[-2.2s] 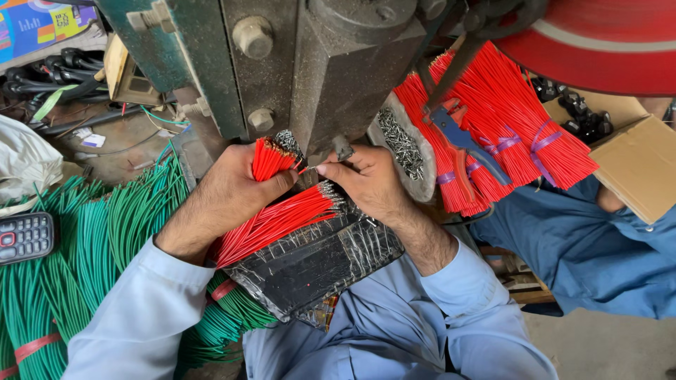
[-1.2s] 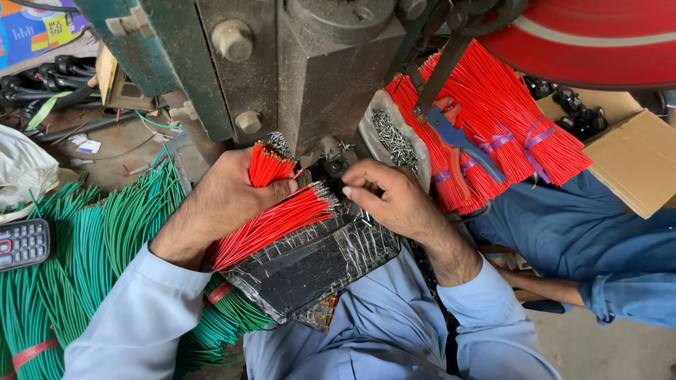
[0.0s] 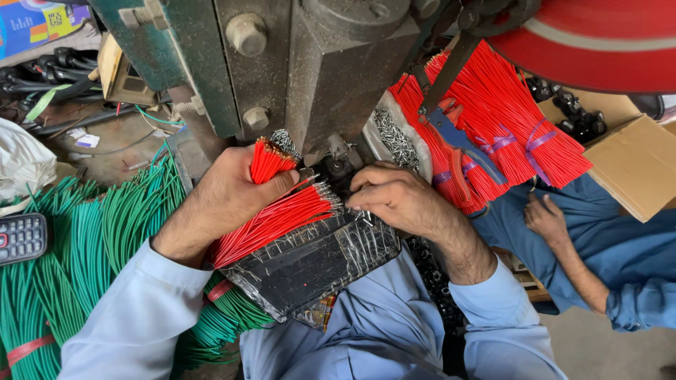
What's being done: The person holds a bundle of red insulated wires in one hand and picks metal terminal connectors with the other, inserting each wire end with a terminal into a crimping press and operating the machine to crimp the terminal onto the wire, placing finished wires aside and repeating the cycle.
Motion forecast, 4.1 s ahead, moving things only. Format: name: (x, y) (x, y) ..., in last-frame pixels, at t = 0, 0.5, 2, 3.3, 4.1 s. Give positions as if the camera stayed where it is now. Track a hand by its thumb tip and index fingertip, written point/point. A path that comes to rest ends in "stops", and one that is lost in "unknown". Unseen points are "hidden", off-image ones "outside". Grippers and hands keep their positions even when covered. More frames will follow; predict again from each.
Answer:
bundle of red wires: (268, 166) (261, 163) (251, 161) (247, 164) (240, 156)
left hand: (295, 178)/(289, 178) (289, 179)/(284, 176) (277, 176)/(273, 177) (273, 178)/(265, 173) (260, 170)/(260, 169)
right hand: (361, 206)/(351, 204) (349, 167)/(340, 164) (353, 197)/(352, 190) (322, 193)/(314, 189) (303, 160)/(302, 156)

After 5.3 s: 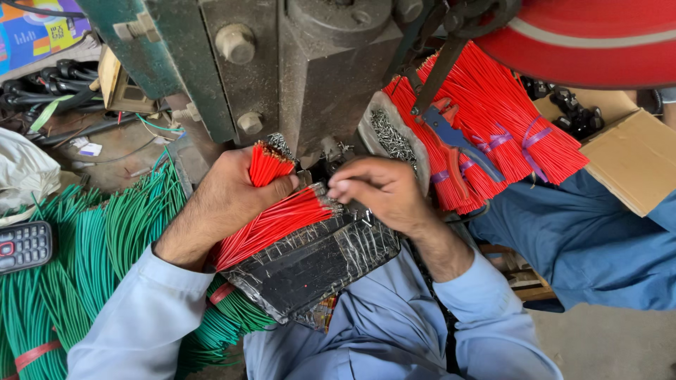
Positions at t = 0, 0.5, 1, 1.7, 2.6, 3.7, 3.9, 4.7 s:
bundle of red wires: (267, 169) (264, 169) (265, 169) (267, 167) (268, 169) (279, 179) (272, 172) (270, 170)
right hand: (343, 187)/(336, 182) (367, 209)/(365, 199) (333, 169)/(324, 166) (321, 172)/(320, 170) (350, 174)/(342, 168) (352, 203)/(350, 196) (356, 223)/(357, 211) (322, 174)/(324, 177)

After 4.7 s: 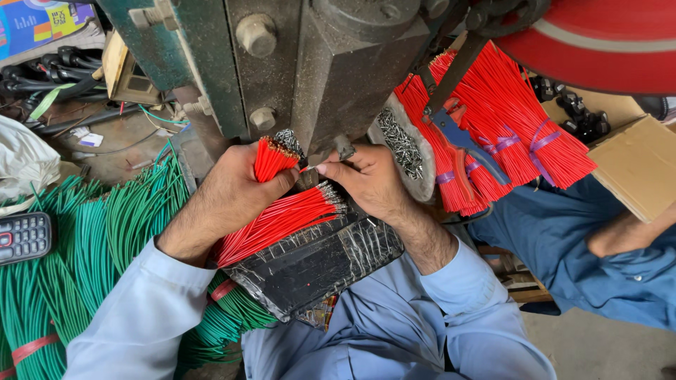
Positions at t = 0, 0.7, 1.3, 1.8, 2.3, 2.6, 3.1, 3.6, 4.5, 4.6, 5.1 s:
bundle of red wires: (271, 164) (276, 167) (272, 164) (273, 163) (282, 173) (279, 169) (275, 165) stops
small bunch of metal terminals: hidden hidden hidden hidden hidden hidden (406, 142) (367, 216) stops
left hand: (296, 174)/(293, 168) (300, 182)/(298, 177) (297, 177)/(294, 172) (296, 176)/(295, 172) (302, 187)/(302, 178) (302, 184)/(301, 176) (303, 181)/(301, 179) (301, 180)/(299, 174) (296, 177)/(293, 171) stops
right hand: (324, 169)/(326, 172) (371, 220)/(365, 207) (333, 170)/(326, 165) (325, 169)/(324, 167) (347, 181)/(341, 176) (399, 162)/(388, 141) (408, 142)/(405, 135) (372, 210)/(366, 205) (336, 168)/(332, 164) (334, 165)/(331, 164) (328, 167)/(326, 167)

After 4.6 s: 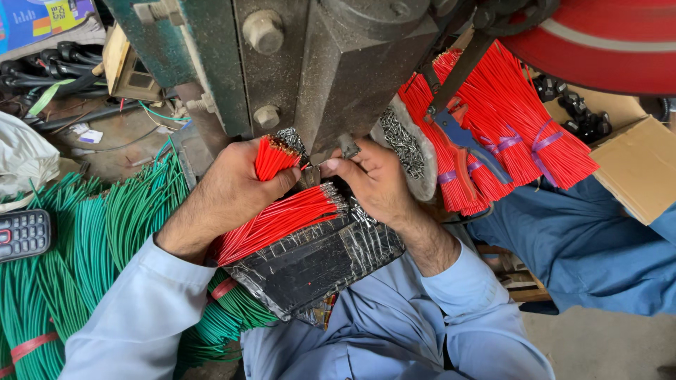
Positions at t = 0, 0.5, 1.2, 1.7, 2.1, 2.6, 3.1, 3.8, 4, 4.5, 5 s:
left hand: (296, 173)/(293, 166) (295, 174)/(289, 174) (303, 181)/(301, 176) (303, 184)/(303, 179) (303, 179)/(297, 172) (298, 177)/(295, 175) (307, 185)/(306, 182) (310, 185)/(305, 180) (304, 182)/(301, 177) (304, 181)/(301, 177) (306, 190)/(310, 186)
right hand: (334, 163)/(330, 162) (327, 165)/(325, 165) (372, 195)/(369, 188) (383, 190)/(387, 187) (337, 165)/(336, 157) (330, 170)/(332, 172) (339, 184)/(333, 175) (380, 170)/(371, 164) (349, 173)/(340, 166) (333, 172)/(337, 175) (377, 190)/(373, 182)

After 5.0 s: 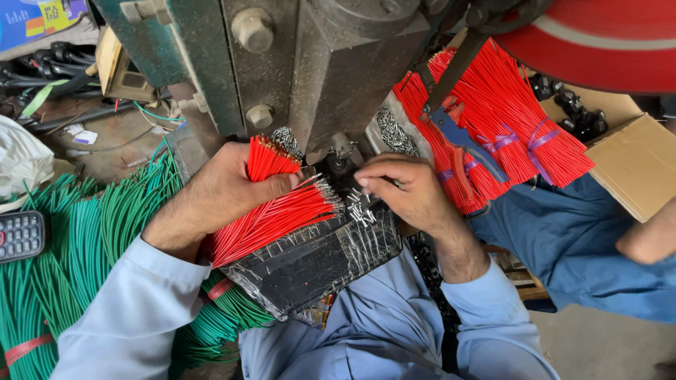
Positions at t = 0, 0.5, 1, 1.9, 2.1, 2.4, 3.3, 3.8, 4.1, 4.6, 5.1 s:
right hand: (363, 184)/(359, 176) (358, 170)/(353, 165) (323, 166)/(326, 167) (362, 198)/(358, 187) (366, 193)/(371, 190) (347, 164)/(337, 158) (331, 179)/(325, 169) (363, 204)/(364, 196) (361, 179)/(355, 169) (324, 168)/(328, 171) (333, 179)/(326, 170)

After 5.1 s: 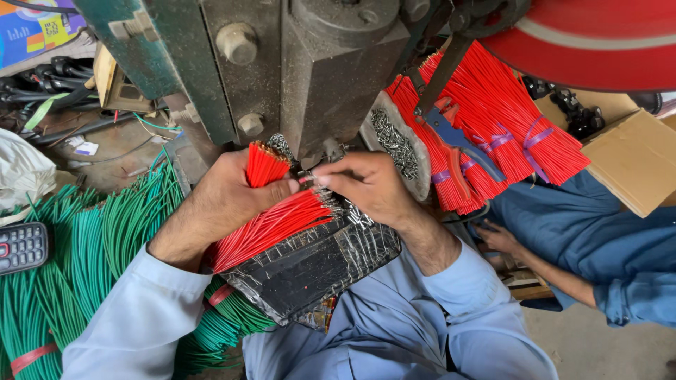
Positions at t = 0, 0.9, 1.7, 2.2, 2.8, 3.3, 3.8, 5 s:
right hand: (325, 181)/(319, 172) (331, 169)/(326, 158) (337, 186)/(330, 180) (355, 190)/(352, 185) (318, 169)/(324, 172) (321, 174)/(316, 168) (359, 193)/(356, 185) (320, 173)/(317, 168)

